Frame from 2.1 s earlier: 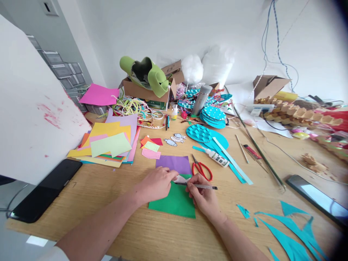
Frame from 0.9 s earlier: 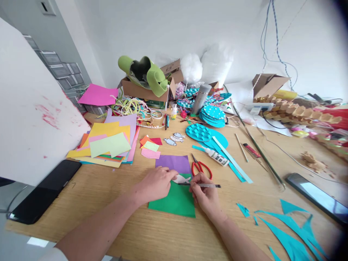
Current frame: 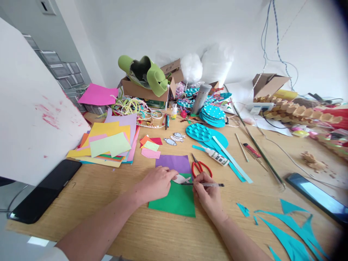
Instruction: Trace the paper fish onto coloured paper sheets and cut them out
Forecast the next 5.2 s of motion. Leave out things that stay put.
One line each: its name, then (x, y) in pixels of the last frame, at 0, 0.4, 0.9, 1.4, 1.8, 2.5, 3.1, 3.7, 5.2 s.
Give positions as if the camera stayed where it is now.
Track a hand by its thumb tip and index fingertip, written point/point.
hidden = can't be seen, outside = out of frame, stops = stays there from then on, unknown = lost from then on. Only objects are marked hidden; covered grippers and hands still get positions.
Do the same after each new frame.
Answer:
grey pen: (205, 184) (205, 184) (209, 186) (197, 179) (194, 179) (196, 177) stops
left hand: (166, 180)/(178, 178) (167, 181)/(178, 179) (167, 180)/(178, 179) (167, 180)/(179, 174) (165, 173)/(177, 167) (164, 183)/(171, 170) (163, 183)/(170, 172) (162, 179)/(166, 171) (161, 178)/(167, 177)
right hand: (193, 180)/(196, 186) (193, 180)/(196, 186) (197, 179)/(199, 186) (189, 181)/(185, 175) (189, 183)/(185, 179) (189, 181)/(186, 175) (190, 181)/(187, 178) (190, 182)/(189, 179) (190, 182)/(190, 182)

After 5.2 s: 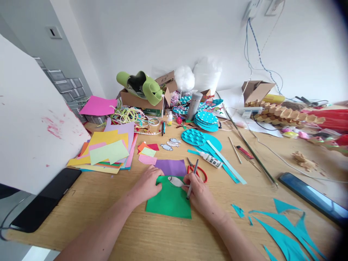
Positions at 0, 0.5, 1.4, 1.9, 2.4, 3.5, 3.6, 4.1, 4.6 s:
green paper sheet: (169, 197) (171, 196) (171, 195) (170, 195) (170, 191) (161, 168) (160, 165) (163, 168) (162, 169)
grey pen: (192, 179) (204, 175) (200, 170) (194, 169) (188, 169) (205, 169) (207, 176) (223, 217) (227, 201)
white paper fish template: (176, 181) (183, 172) (184, 166) (173, 142) stops
right hand: (186, 185)/(185, 185) (190, 175)/(195, 176) (191, 167)/(195, 170) (181, 142)/(180, 141) (181, 172)/(182, 171) (197, 166)/(194, 165) (204, 176)/(198, 176) (221, 190)/(212, 187) (197, 167)/(196, 167)

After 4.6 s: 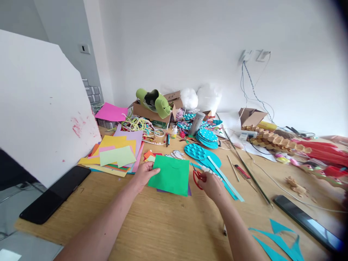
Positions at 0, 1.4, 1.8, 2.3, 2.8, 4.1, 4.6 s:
green paper sheet: (170, 175) (159, 160) (163, 163) (164, 165) (164, 166) (166, 168) (168, 171)
red-handled scissors: (198, 178) (195, 185) (186, 193) stops
left hand: (163, 170)/(160, 169) (160, 163)/(158, 155) (163, 166)/(161, 158) (163, 167)/(162, 160) (163, 168)/(163, 161) (165, 170)/(163, 159) (167, 173)/(167, 164)
right hand: (199, 179)/(198, 179) (186, 179)/(183, 184) (174, 189)/(180, 200) (174, 191)/(182, 201) (174, 191)/(183, 201) (174, 190)/(183, 201) (172, 195)/(183, 200)

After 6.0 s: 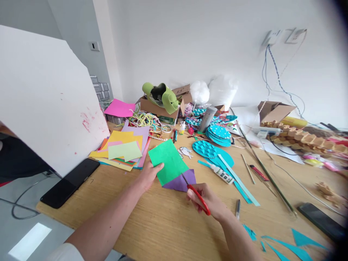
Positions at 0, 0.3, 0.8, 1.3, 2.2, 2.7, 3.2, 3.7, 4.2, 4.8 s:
green paper sheet: (168, 162) (173, 167) (175, 169) (172, 168) (175, 172) (175, 173) stops
red-handled scissors: (195, 194) (193, 195) (191, 194) (196, 194) (193, 195) (191, 192) (190, 192) (189, 190) (189, 190) (190, 193)
left hand: (167, 164)/(167, 157) (171, 169)/(171, 159) (173, 170)/(173, 161) (171, 170)/(171, 162) (177, 175)/(178, 169) (176, 174)/(176, 168) (177, 176)/(177, 169) (178, 178)/(178, 171) (178, 180)/(180, 173) (176, 176)/(178, 170)
right hand: (183, 192)/(191, 202) (181, 191)/(190, 202) (179, 190)/(191, 203) (185, 190)/(190, 204) (183, 186)/(185, 201) (181, 185)/(188, 201) (180, 184)/(187, 201) (180, 183)/(185, 198) (180, 182)/(186, 196) (182, 187)/(186, 204)

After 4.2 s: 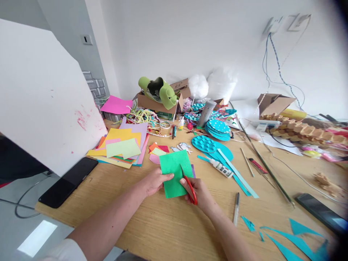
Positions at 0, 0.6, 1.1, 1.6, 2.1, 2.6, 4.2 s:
green paper sheet: (176, 173) (175, 172) (175, 178) (189, 172) (178, 169) (174, 171) (169, 166)
red-handled scissors: (189, 186) (190, 188) (205, 177) (210, 177) (201, 181) (197, 181) (194, 192)
left hand: (177, 176)/(179, 169) (176, 172)/(178, 166) (174, 173)/(177, 170) (167, 190)/(189, 171) (173, 164)/(180, 166) (180, 179)/(180, 167) (172, 174)/(170, 165)
right hand: (179, 178)/(186, 191) (182, 183)/(186, 200) (193, 174)/(196, 181) (199, 169)/(204, 178) (191, 172)/(192, 183) (187, 172)/(188, 182) (182, 189)/(192, 200)

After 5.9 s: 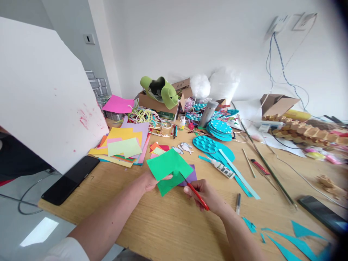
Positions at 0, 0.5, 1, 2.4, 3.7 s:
red-handled scissors: (194, 191) (194, 192) (193, 192) (196, 189) (195, 198)
small green paper piece: hidden hidden hidden (164, 184) (159, 147)
right hand: (182, 191)/(191, 199) (180, 192)/(191, 199) (180, 192)/(191, 200) (183, 186)/(191, 196) (181, 200)/(193, 202)

